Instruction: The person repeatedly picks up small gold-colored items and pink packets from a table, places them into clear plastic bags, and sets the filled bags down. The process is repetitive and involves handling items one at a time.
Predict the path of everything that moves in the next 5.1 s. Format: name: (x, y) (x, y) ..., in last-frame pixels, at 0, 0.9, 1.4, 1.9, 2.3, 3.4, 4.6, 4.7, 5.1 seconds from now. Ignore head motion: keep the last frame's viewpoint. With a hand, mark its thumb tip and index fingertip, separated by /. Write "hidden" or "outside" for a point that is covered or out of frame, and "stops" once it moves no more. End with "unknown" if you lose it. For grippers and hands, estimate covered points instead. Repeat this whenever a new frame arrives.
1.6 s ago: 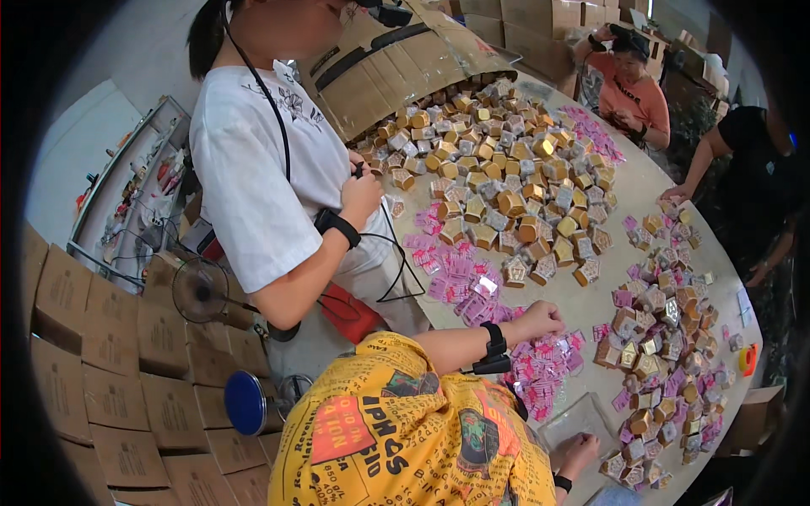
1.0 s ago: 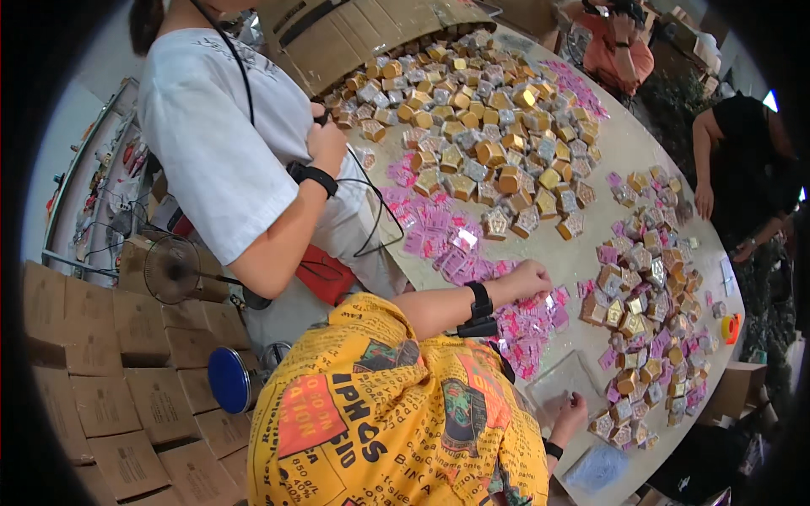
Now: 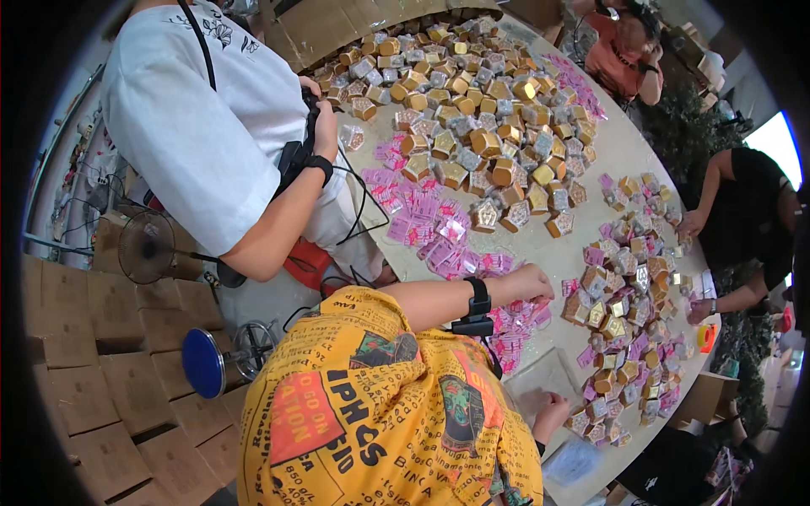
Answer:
gold pentagonal ornament: (485, 215) (485, 215) (485, 215) (485, 215) (485, 215) (489, 228) (537, 273) (538, 274) (543, 281)
small pink packet: (544, 300) (550, 313) (552, 299) (559, 324) (547, 319) (551, 312) hidden hidden hidden
left hand: (553, 295)/(548, 301) (551, 301)/(558, 304) (547, 305)/(544, 302) (549, 321)/(549, 315) (534, 321)/(533, 316) (499, 216)/(490, 210) (524, 277)/(554, 266) (524, 278)/(554, 268) (529, 284)/(557, 279)
right hand: (551, 397)/(552, 396) (565, 311)/(565, 310) (550, 313)/(549, 309) (550, 319)/(551, 311) (537, 328)/(536, 325) (551, 322)/(554, 320) (564, 298)/(566, 300) (563, 299)/(564, 302) (559, 303)/(559, 302)

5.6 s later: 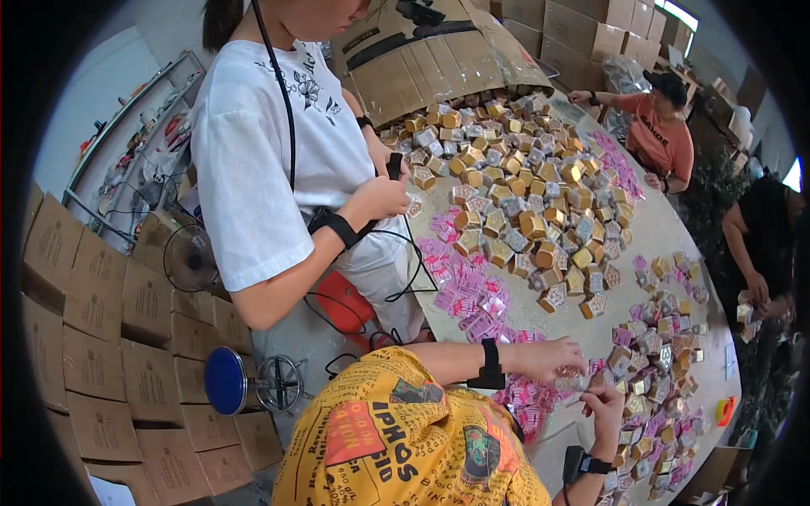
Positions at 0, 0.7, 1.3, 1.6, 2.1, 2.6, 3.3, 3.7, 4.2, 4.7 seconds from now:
gold pentagonal ornament: (570, 381) (652, 392) hidden hidden hidden hidden hidden hidden hidden hidden
small pink packet: hidden hidden hidden hidden (555, 362) (561, 376) (582, 396) (576, 406) (576, 417) (578, 414)
left hand: (561, 379)/(582, 374) (547, 330)/(562, 314) (565, 388)/(570, 389) (554, 378)/(552, 377) (547, 369)/(546, 362) (569, 379)/(565, 376) (582, 395)/(579, 394) (576, 403)/(574, 401) (576, 412)/(574, 410) (583, 407)/(578, 408)
right hand: (586, 396)/(588, 397) (645, 411)/(649, 411) (540, 440)/(542, 438) (560, 449)/(562, 447) (554, 446)/(552, 445) (566, 447)/(567, 441) (578, 426)/(577, 424) (568, 451)/(569, 451) (580, 428)/(583, 427) (577, 425)/(587, 418)

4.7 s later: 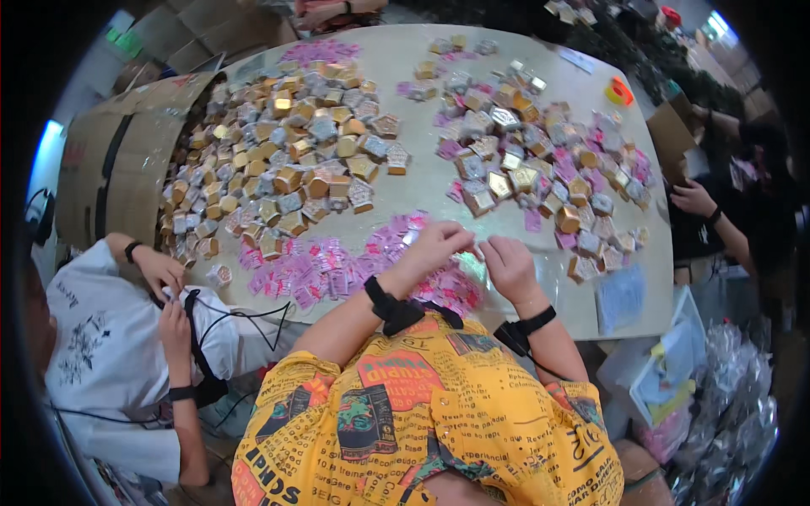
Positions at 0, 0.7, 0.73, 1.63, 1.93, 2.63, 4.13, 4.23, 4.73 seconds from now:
small pink packet: (475, 249) (482, 228) (481, 226) (469, 240) (473, 243) (448, 262) (432, 256) stops
left hand: (471, 240)/(472, 244) (472, 238)/(469, 236) (470, 237)/(467, 236) (458, 251)/(453, 250) (461, 260)/(457, 254) (441, 260)/(447, 255) (429, 266)/(427, 261) (429, 263)/(433, 256) (429, 265)/(428, 262)
right hand: (485, 257)/(483, 244) (489, 236)/(489, 236) (487, 234)/(487, 234) (474, 241)/(472, 242) (475, 244)/(475, 244) (453, 264)/(454, 271) (439, 258)/(436, 258) (439, 258)/(436, 259) (437, 266)/(436, 266)

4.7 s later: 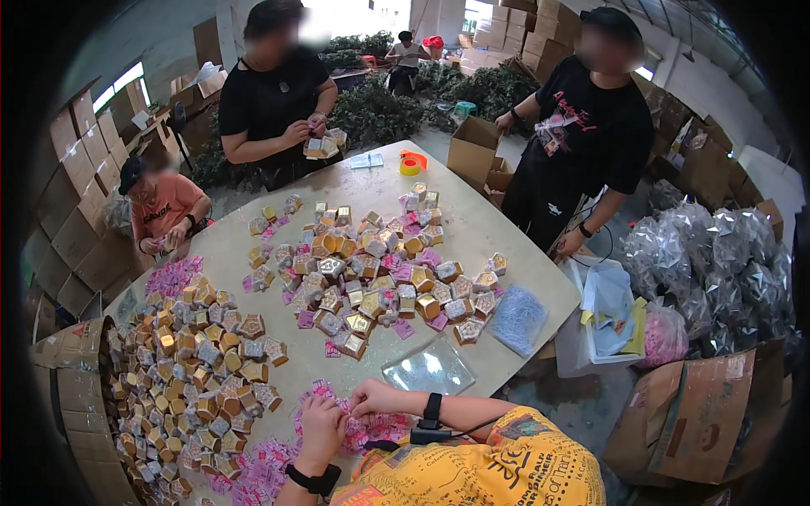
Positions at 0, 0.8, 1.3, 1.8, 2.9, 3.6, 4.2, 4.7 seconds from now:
gold pentagonal ornament: (267, 397) (267, 397) (268, 390) (299, 389) (302, 395) (303, 392) (308, 392) (313, 399)
left hand: (346, 418)/(343, 416) (340, 391)/(344, 397) (292, 386)/(278, 378) (320, 390)/(299, 373) (322, 393)/(303, 374) (321, 395)/(307, 376) (326, 394)/(311, 376) (330, 399)/(315, 379)
right hand: (353, 414)/(353, 414) (363, 392)/(363, 391) (364, 376)/(362, 376) (337, 374)/(335, 372) (333, 373)/(336, 371) (337, 374)/(338, 372) stops

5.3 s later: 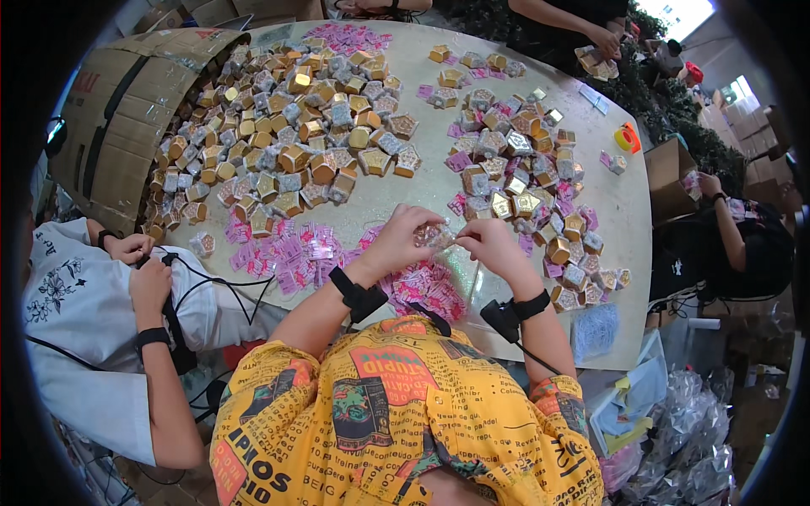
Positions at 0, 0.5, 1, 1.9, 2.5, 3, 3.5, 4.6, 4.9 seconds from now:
small pink packet: hidden hidden hidden (421, 222) (456, 226) (457, 226) (453, 234) (460, 243) (458, 253)
left hand: (432, 248)/(440, 221) (438, 260)/(445, 233) (416, 230)/(415, 213) (431, 217)/(431, 206) (452, 212)/(458, 215) (452, 212)/(457, 216) (442, 216)/(438, 203) (453, 245)/(461, 235) (450, 252)/(444, 248)
right hand: (461, 241)/(462, 241) (458, 249)/(463, 254) (512, 273)/(517, 266) (512, 274)/(512, 274) (482, 223)/(481, 224) (479, 222)/(476, 224) (471, 226)/(469, 231) (465, 243)/(462, 246) (462, 249)/(461, 254)

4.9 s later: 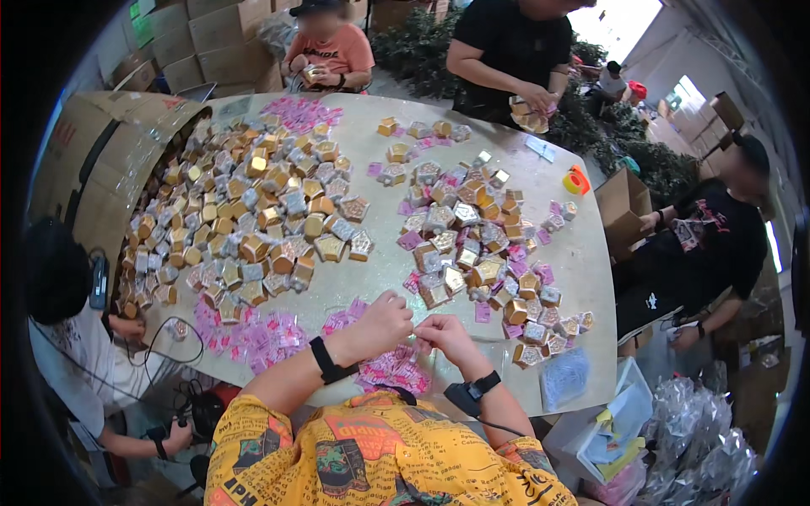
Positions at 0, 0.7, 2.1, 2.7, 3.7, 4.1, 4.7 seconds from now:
gold pentagonal ornament: (359, 245) (359, 245) (389, 287) (388, 300) (410, 301) (400, 304) (402, 304)
small pink packet: (414, 334) hidden (413, 282) hidden hidden hidden hidden
left hand: (406, 334)/(400, 331) (392, 283)/(380, 281) (377, 299)/(387, 274) (374, 308)/(388, 291) (406, 316)/(403, 291) (406, 316)/(404, 289) (399, 319)/(400, 292)
right hand: (417, 329)/(417, 334) (422, 327)/(426, 324) (416, 292)/(420, 291) (409, 308)/(411, 305) (430, 311)/(433, 309) stops

